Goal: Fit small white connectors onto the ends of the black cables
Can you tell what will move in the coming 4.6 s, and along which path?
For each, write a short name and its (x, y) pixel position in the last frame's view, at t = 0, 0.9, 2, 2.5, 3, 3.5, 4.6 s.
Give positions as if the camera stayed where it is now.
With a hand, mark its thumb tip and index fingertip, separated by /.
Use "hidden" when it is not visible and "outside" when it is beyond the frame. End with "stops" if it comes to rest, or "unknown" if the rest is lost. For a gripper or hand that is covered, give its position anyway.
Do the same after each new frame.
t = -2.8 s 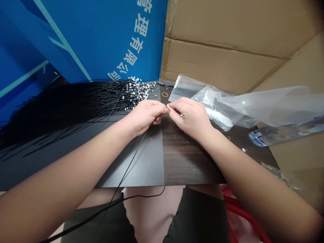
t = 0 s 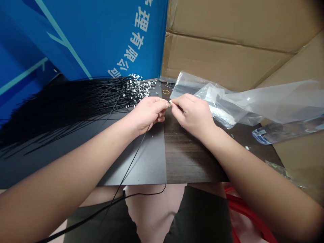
right hand: (174, 104)/(170, 108) (175, 105)/(172, 110) (175, 107)/(173, 112) (174, 107)/(173, 112) (176, 106)/(174, 111) (175, 107)/(176, 115) (174, 106)/(173, 111)

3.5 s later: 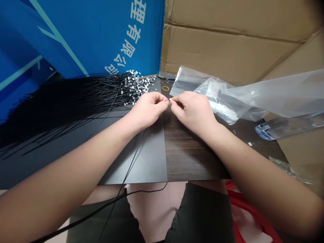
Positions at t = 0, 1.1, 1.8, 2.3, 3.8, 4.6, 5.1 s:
thin black cable: (133, 159) (134, 158) (111, 134) hidden hidden hidden hidden
thin black cable: hidden hidden hidden hidden hidden (160, 153) (155, 157)
small white connector: (171, 99) (170, 100) (150, 82) hidden hidden hidden hidden
left hand: (170, 105)/(167, 108) (169, 106)/(166, 108) (153, 86)/(148, 93) (151, 82)/(153, 76) (140, 45)/(151, 73) (182, 86)/(174, 95) (171, 87)/(167, 95)
right hand: (175, 103)/(175, 112) (174, 103)/(173, 108) (185, 85)/(185, 86) (182, 86)/(177, 90) unknown

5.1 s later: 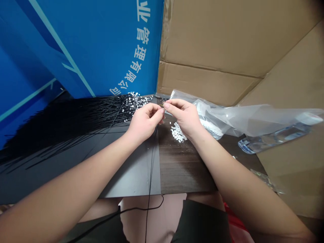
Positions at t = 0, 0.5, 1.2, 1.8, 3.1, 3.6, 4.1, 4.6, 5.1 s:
thin black cable: (151, 170) (153, 166) (159, 156) (158, 159) (155, 178) (155, 175) (156, 177) (156, 179) (155, 180)
small white connector: hidden hidden hidden (170, 123) (162, 109) (161, 109) (162, 111) (161, 113) (159, 112)
left hand: (165, 111)/(162, 116) (164, 108)/(163, 115) (172, 129)/(170, 129) (168, 122)/(166, 124) (158, 109)/(158, 112) (161, 111)/(157, 111) (162, 112)/(159, 116) (162, 114)/(158, 116) (161, 111)/(156, 115)
right hand: (164, 105)/(166, 105) (168, 101)/(171, 104) (176, 96)/(176, 99) (170, 101)/(173, 104) (163, 111)/(165, 115) (162, 110)/(163, 113) (163, 112)/(164, 115) (162, 114)/(164, 117) (159, 116)/(162, 119)

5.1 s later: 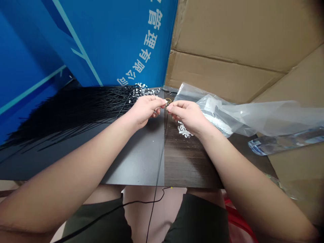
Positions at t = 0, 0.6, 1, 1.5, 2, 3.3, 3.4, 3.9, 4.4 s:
thin black cable: (159, 171) (160, 172) (160, 172) (161, 171) (161, 172) (160, 171) (159, 171) (158, 170) (153, 168)
left hand: (168, 103)/(164, 107) (170, 105)/(165, 108) (169, 105)/(165, 108) (169, 106)/(165, 109) (169, 108)/(166, 110) (170, 109)/(168, 112) (170, 109)/(167, 112) (168, 108)/(166, 112) (165, 108)/(165, 112)
right hand: (167, 108)/(169, 112) (166, 110)/(169, 114) (166, 110)/(169, 114) (167, 109)/(170, 113) (168, 111)/(170, 114) (171, 104)/(170, 106) stops

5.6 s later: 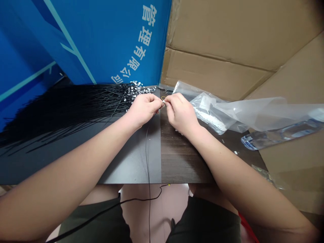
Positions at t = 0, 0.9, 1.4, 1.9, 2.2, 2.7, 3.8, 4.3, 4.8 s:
thin black cable: (148, 167) (139, 161) (139, 162) (139, 163) (139, 163) (131, 152) hidden hidden hidden
thin black cable: hidden hidden hidden hidden hidden hidden hidden (169, 89) (210, 135)
small white connector: (164, 101) (165, 101) (164, 102) (165, 102) (165, 102) (157, 95) hidden hidden hidden
left hand: (162, 106)/(159, 111) (163, 105)/(161, 109) (163, 106)/(160, 109) (163, 106)/(160, 109) (163, 106)/(160, 110) (154, 97)/(151, 98) (174, 125)/(178, 127) (170, 119)/(175, 121) (172, 119)/(173, 118)
right hand: (168, 104)/(163, 105) (169, 102)/(166, 104) (168, 104)/(165, 105) (168, 104)/(164, 105) (168, 104)/(165, 106) (180, 92)/(179, 89) (169, 92)/(169, 93) (178, 51)/(174, 55) outside/(287, 3)

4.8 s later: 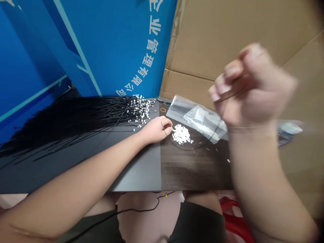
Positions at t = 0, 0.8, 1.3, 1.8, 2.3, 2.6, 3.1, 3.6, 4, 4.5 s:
thin black cable: (205, 144) (198, 149) (191, 155) (164, 168) (163, 168) (161, 167) (168, 164) (169, 165) (173, 167) (176, 169)
small white connector: hidden hidden (170, 122) (168, 115) stops
left hand: (171, 129)/(172, 129) (174, 133)/(174, 135) (170, 122)/(168, 123) (170, 115)/(166, 116) (166, 116)/(165, 118) (168, 117)/(166, 121) (171, 116)/(169, 118) stops
right hand: (249, 54)/(246, 61) (199, 94)/(197, 102) (186, 100)/(188, 107) (168, 113)/(171, 118) (165, 114)/(169, 118) (168, 117)/(170, 118) stops

